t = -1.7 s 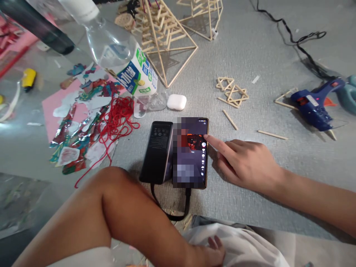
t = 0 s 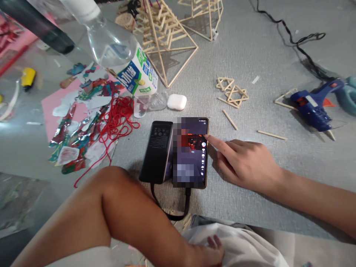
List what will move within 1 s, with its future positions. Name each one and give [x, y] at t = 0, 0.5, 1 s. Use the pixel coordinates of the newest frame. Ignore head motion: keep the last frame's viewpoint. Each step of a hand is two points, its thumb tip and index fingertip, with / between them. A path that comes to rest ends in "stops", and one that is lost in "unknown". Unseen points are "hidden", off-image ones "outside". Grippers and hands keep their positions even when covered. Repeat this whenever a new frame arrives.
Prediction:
left hand: [196, 257]/[196, 242] [193, 237]/[192, 247] [194, 241]/[193, 243]

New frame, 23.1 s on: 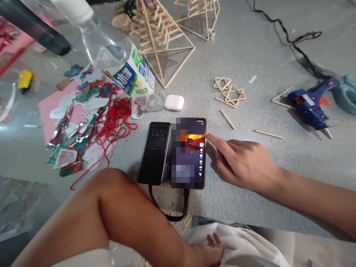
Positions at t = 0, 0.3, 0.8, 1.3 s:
left hand: [204, 240]/[197, 241] [209, 238]/[199, 240] [216, 244]/[209, 249] [206, 239]/[207, 258]

